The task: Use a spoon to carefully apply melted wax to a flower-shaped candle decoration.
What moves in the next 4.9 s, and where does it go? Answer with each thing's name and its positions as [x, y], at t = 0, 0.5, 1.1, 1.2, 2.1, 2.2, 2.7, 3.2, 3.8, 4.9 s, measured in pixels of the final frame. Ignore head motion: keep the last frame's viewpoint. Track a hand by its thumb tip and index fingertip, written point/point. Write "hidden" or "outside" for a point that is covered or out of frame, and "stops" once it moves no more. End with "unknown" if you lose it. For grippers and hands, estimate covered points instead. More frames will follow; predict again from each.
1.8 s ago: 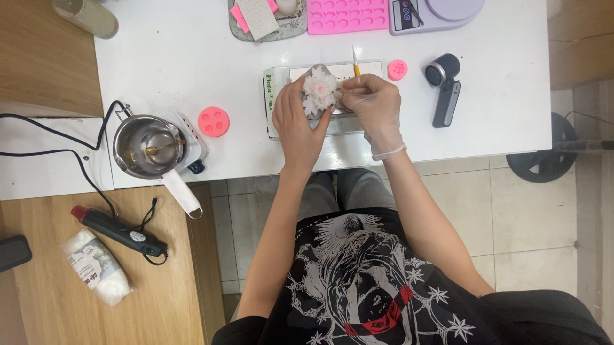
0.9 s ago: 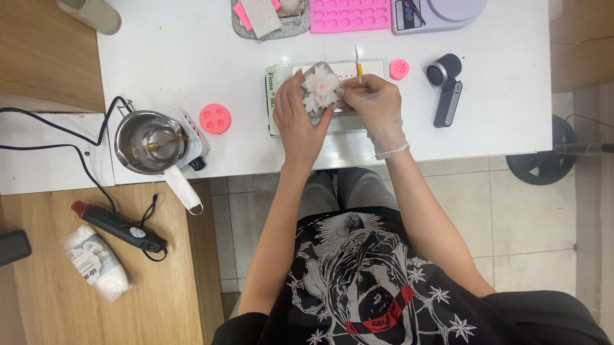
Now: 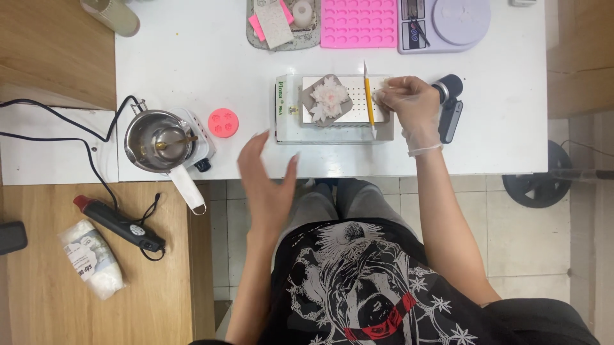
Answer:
steel melting pot with white handle: [158, 142] [158, 140] [172, 140] [191, 141] [301, 141] [303, 141] [298, 140] [302, 138] [307, 138] [293, 139]
small gold spoon: [174, 143] [178, 139] [196, 136] [215, 138] [336, 141] [337, 143] [340, 141] [340, 143] [340, 144] [378, 107]
left hand: [292, 158]/[261, 134] [175, 187]/[195, 179] [209, 180]/[227, 181] [231, 188]/[250, 189] [327, 200]/[336, 209] [327, 200]/[337, 210] [324, 198]/[338, 209] [326, 197]/[339, 206] [330, 199]/[342, 205] [321, 196]/[335, 205]
right hand: [383, 93]/[389, 83] [381, 92]/[387, 80] [282, 169]/[277, 149] [276, 171]/[277, 137] [382, 131]/[366, 139] [384, 128]/[367, 139] [397, 126]/[377, 138] [392, 127]/[375, 140] [386, 127]/[371, 138] [434, 93]/[413, 106]

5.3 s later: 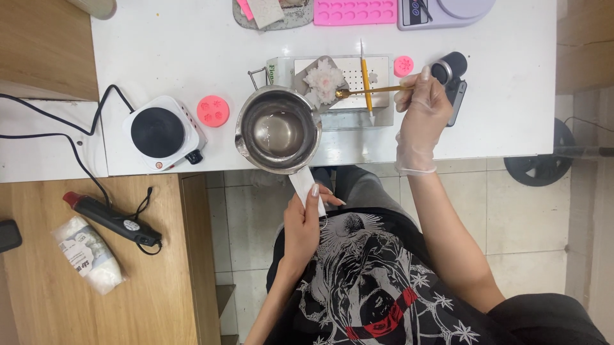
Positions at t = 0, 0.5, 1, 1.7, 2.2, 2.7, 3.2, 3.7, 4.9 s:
steel melting pot with white handle: [279, 130] [280, 133] [281, 133] [232, 132] [141, 151] [130, 150] stops
small gold spoon: [373, 90] [370, 88] [370, 86] [255, 139] [158, 152] [151, 149] stops
small white wax petal: [373, 77] [373, 77] [373, 77] [373, 77] [375, 80] [390, 80] [339, 91] [340, 91] [336, 84]
left hand: [313, 188]/[328, 194] [312, 190]/[327, 196] [313, 190]/[329, 195] [268, 188]/[284, 191] [182, 184]/[195, 185] [173, 181]/[187, 181] [195, 178]/[162, 176] [326, 111]/[310, 63] [325, 107]/[306, 64]
right hand: [426, 72]/[404, 86] [415, 69]/[397, 85] [422, 69]/[401, 84] [350, 111]/[341, 102] [373, 80]/[391, 70] [391, 78]/[394, 80] [344, 91]/[341, 86] [342, 90]/[342, 87] [339, 84]/[341, 84]

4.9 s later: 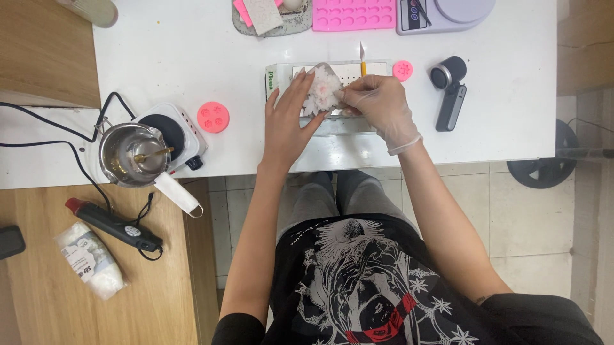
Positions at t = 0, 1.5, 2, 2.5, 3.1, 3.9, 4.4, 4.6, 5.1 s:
left hand: [327, 116]/[309, 74] [333, 126]/[296, 75] [331, 119]/[294, 72] [329, 126]/[285, 88] [307, 201]/[283, 176] [307, 178]/[284, 156] stops
right hand: [341, 93]/[343, 93] [369, 104]/[378, 89] [367, 111]/[381, 90] [364, 110]/[378, 88] [366, 111]/[365, 101] outside outside outside [482, 4]/outside

